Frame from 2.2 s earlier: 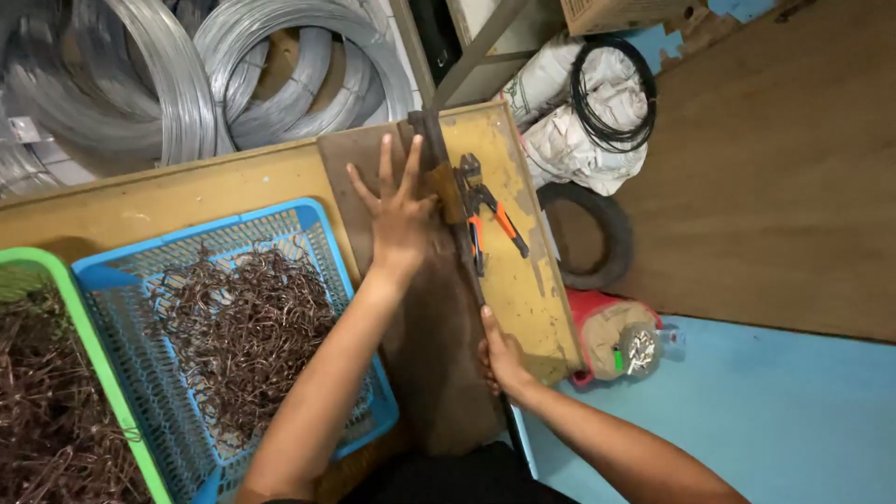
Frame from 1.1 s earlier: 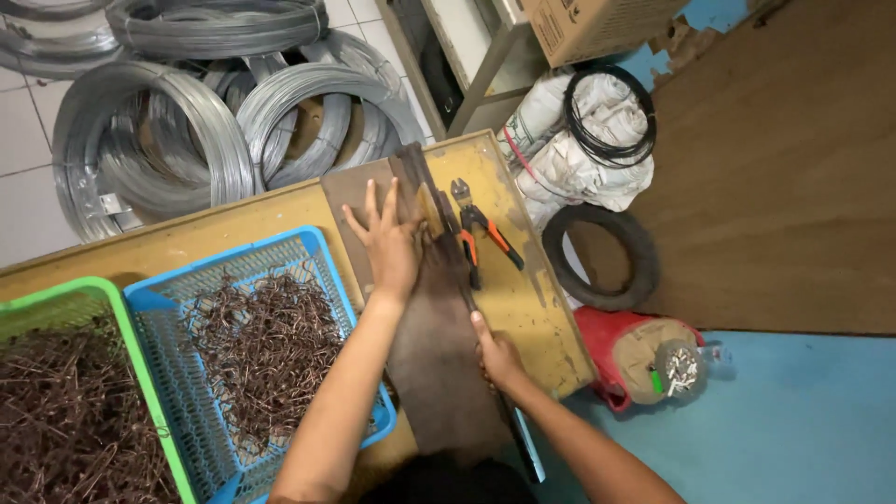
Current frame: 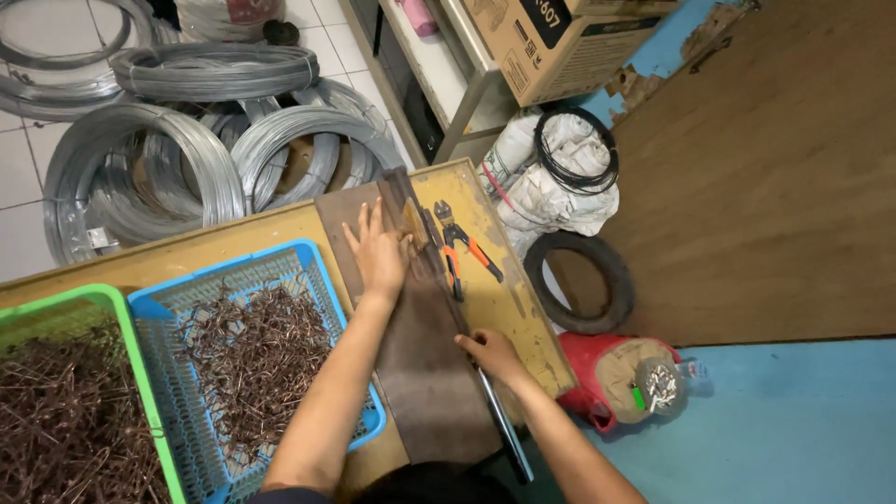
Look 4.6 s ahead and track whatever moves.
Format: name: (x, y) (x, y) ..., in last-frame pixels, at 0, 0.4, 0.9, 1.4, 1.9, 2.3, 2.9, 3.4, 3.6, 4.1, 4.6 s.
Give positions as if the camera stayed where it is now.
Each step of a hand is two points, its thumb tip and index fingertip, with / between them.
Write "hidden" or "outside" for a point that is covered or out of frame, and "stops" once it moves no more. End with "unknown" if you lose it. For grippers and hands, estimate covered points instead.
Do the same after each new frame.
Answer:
metal press lever with pipe handle: (463, 330) (471, 323) (482, 297) (481, 312) (479, 319) (465, 325) (456, 324) stops
looped copper wire piece: hidden (406, 241) (408, 246) (416, 252) (414, 265) (401, 269) (384, 358) (295, 397) hidden hidden hidden
looped copper wire piece: hidden hidden hidden hidden hidden hidden hidden hidden hidden (140, 428) (256, 370)
left hand: (412, 240)/(408, 238) (408, 240)/(408, 236) (409, 248)/(410, 244) (407, 253)/(409, 251) (407, 269)/(405, 264) (390, 281)/(386, 274) (377, 369)/(375, 362) (279, 415)/(278, 403) (268, 429)/(269, 415) (269, 432)/(268, 449) (231, 428)/(199, 409)
right hand: (456, 339)/(469, 350) (463, 318)/(468, 324) (474, 286)/(471, 295) (472, 300)/(472, 309) (473, 310)/(475, 317) (463, 331)/(465, 335) (397, 382)/(402, 339) (326, 357)/(325, 348) (301, 323)/(304, 314) (151, 432)/(178, 416) (282, 351)/(286, 366)

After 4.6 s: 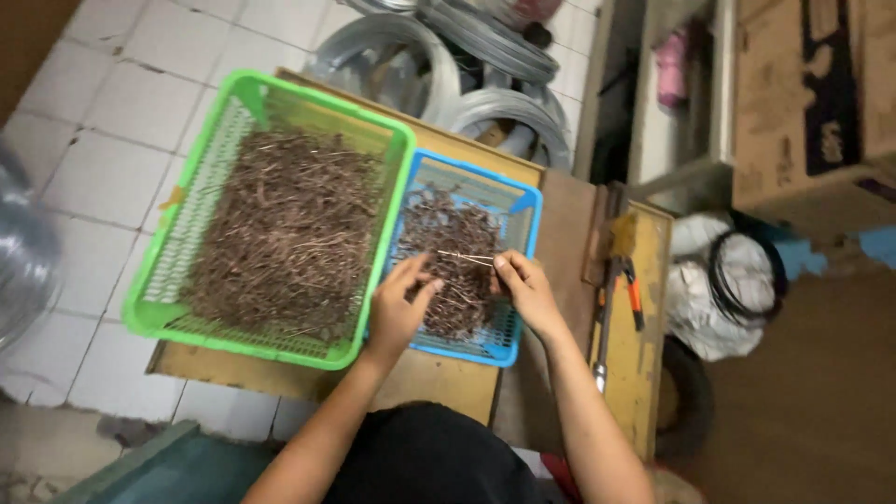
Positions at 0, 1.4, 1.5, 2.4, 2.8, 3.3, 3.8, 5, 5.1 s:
metal press lever with pipe handle: (603, 336) (610, 346) (607, 345) (647, 351) (644, 350) (612, 348) (627, 339) (619, 326) (616, 324)
looped copper wire piece: (468, 258) (594, 250) (591, 243) (587, 247) (609, 248) (610, 245) stops
left hand: (439, 283)/(431, 255) (579, 248)/(580, 247) (577, 242)/(578, 241) (577, 245)/(574, 247) (602, 246)/(601, 245) (600, 241)/(603, 238) (610, 243)/(606, 239) (603, 247)/(604, 241) (602, 245)/(606, 240)
right hand: (496, 258)/(488, 270) (603, 351)/(590, 358) (602, 349)/(590, 356) (650, 348)/(640, 347) (646, 349)/(632, 350) (613, 355)/(596, 354) (649, 309)/(581, 340) (619, 315)/(587, 356) (615, 314)/(579, 356)

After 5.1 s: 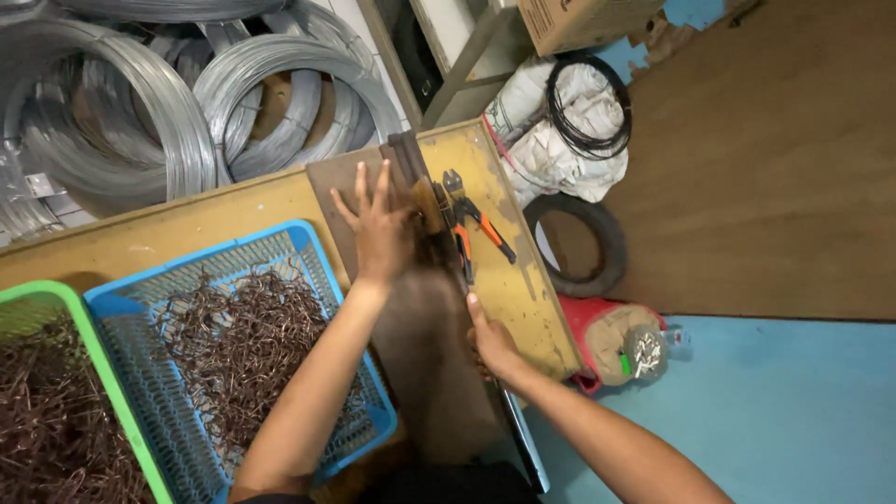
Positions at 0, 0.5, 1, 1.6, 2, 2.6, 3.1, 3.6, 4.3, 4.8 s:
metal press lever with pipe handle: (473, 304) (472, 303) (473, 303) (478, 314) (478, 311) (480, 313) (483, 316) (480, 312) (476, 311) (479, 326)
left hand: (416, 221)/(415, 215) (416, 221)/(421, 217) (422, 215)/(421, 213) (427, 217)/(424, 200) (427, 216)/(425, 202) (418, 217)/(416, 234) (416, 210)/(417, 217) (425, 224)/(420, 218) (424, 223)/(418, 217) (419, 222)/(412, 216)
right hand: (465, 299)/(461, 350) (469, 297)/(466, 330) (466, 298)/(462, 338) (468, 296)/(463, 343) (470, 295)/(467, 348) (473, 296)/(474, 347) (475, 297)/(481, 347) (468, 298)/(465, 345) (464, 300)/(461, 341) (471, 340)/(488, 339)

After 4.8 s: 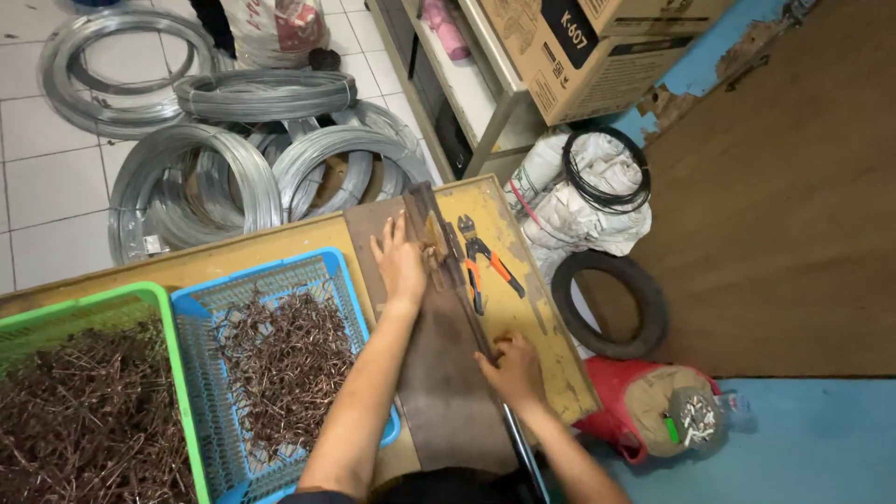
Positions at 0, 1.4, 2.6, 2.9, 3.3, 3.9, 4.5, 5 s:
metal press lever with pipe handle: (482, 340) (506, 327) (463, 356) stops
looped copper wire piece: (434, 252) (437, 261) (385, 401) (364, 441) hidden hidden hidden hidden
left hand: (434, 252)/(429, 247) (435, 267)/(435, 262) (375, 409)/(372, 400) (348, 458)/(353, 443) (337, 433)/(331, 415) (281, 435)/(275, 435) (261, 433)/(260, 425) (255, 437)/(251, 423)
right hand: (476, 357)/(493, 359) (495, 326)/(509, 334) (484, 351)/(498, 342) (389, 442)/(375, 406) (364, 411)/(341, 397) (172, 434)/(154, 413) (161, 418)/(174, 408) (174, 384)/(184, 368)

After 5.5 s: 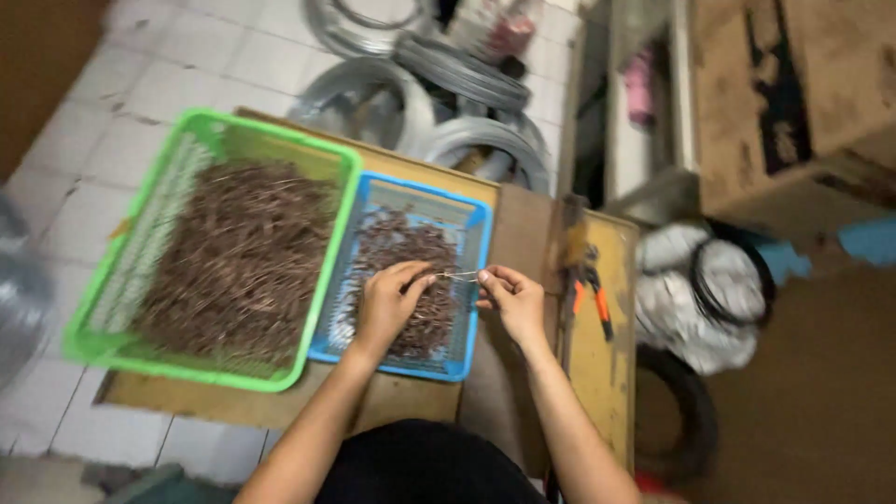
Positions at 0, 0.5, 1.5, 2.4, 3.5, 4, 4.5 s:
metal press lever with pipe handle: (560, 343) (560, 343) (610, 347) (595, 360) (571, 348) (574, 340) (565, 342)
looped copper wire piece: (459, 276) (535, 310) (539, 251) (566, 256) (572, 253) (571, 253) hidden
left hand: (433, 278)/(433, 267) (521, 305)/(522, 305) (525, 249)/(526, 248) (556, 253)/(556, 252) (568, 251)/(558, 249) stops
right hand: (483, 275)/(487, 271) (555, 317)/(553, 314) (611, 346)/(596, 349) (596, 358)/(582, 355) (590, 331)/(528, 367) (582, 333)/(543, 382) (568, 338)/(537, 385)

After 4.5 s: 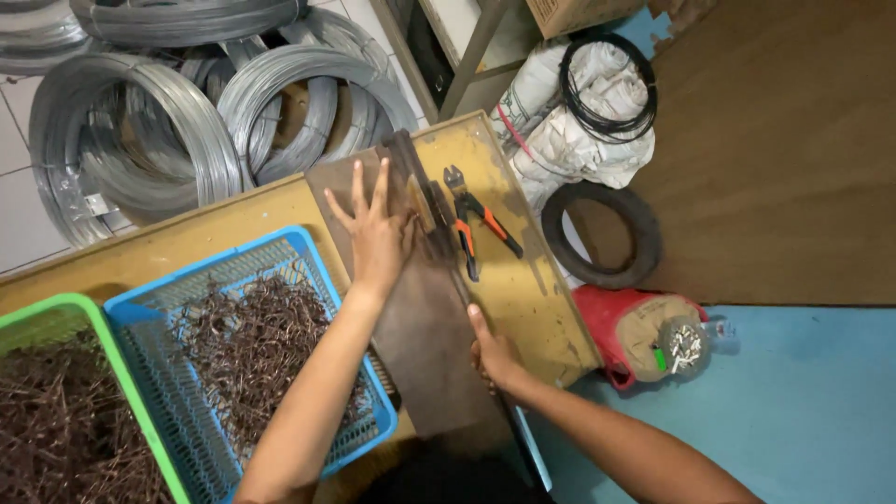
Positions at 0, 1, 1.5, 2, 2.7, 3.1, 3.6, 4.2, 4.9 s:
metal press lever with pipe handle: (472, 308) (472, 306) (474, 309) (475, 312) (477, 321) (484, 337) (504, 307) (495, 324) (478, 322)
looped copper wire piece: hidden hidden hidden hidden (420, 218) (419, 221) (422, 222) (428, 240) (380, 342)
left hand: (415, 217)/(410, 220) (418, 216)/(411, 217) (421, 217)/(415, 213) (418, 217)/(413, 215) (417, 222)/(411, 217) (416, 226)/(414, 220) (418, 229)/(417, 220) (423, 248)/(423, 241) (372, 353)/(368, 345)
right hand: (472, 307)/(470, 366) (472, 307)/(473, 358) (476, 302)/(479, 355) (475, 304)/(480, 357) (468, 316)/(473, 345) (474, 331)/(481, 339) (497, 289)/(502, 310) (486, 305)/(491, 319) (479, 320)/(480, 318)

